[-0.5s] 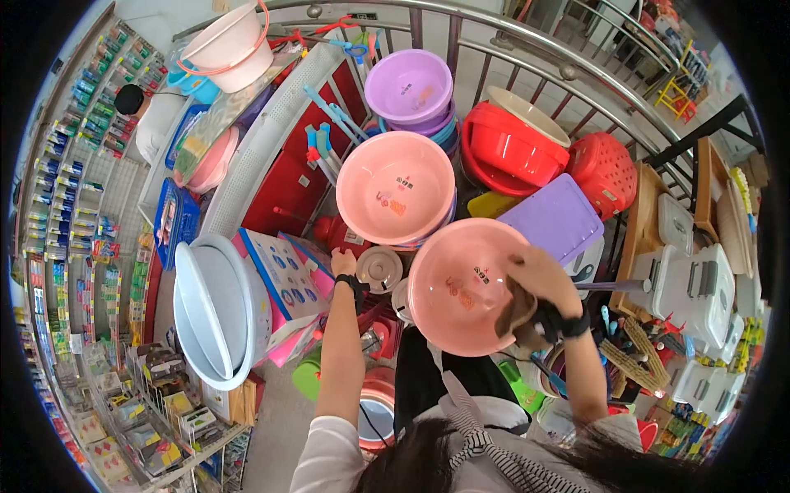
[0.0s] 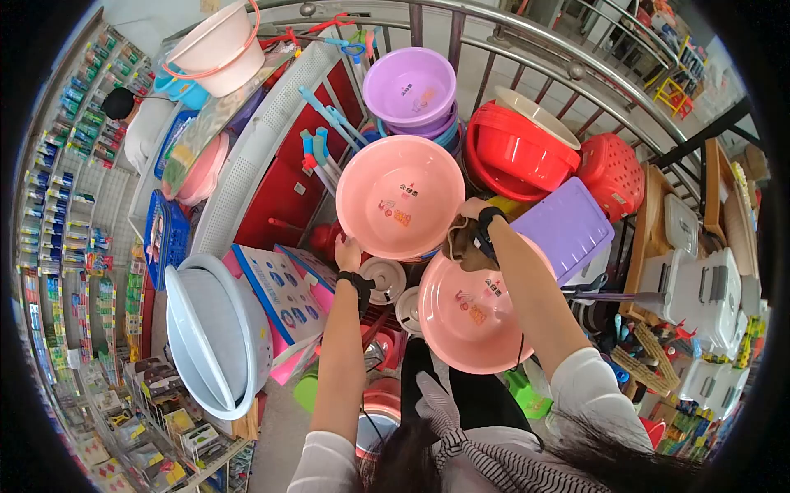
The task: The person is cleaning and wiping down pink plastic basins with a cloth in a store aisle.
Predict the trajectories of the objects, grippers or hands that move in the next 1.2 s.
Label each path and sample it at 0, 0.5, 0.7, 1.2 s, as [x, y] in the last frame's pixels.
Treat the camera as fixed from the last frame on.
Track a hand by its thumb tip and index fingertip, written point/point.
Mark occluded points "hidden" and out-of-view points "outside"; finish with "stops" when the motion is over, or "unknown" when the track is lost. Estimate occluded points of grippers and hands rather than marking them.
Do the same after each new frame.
left hand: [353, 235]/[337, 230] [352, 226]/[336, 224] [344, 221]/[324, 227] [324, 192]/[318, 198]
right hand: [454, 212]/[459, 214] [454, 211]/[460, 213] [451, 208]/[460, 210] [454, 184]/[460, 194]

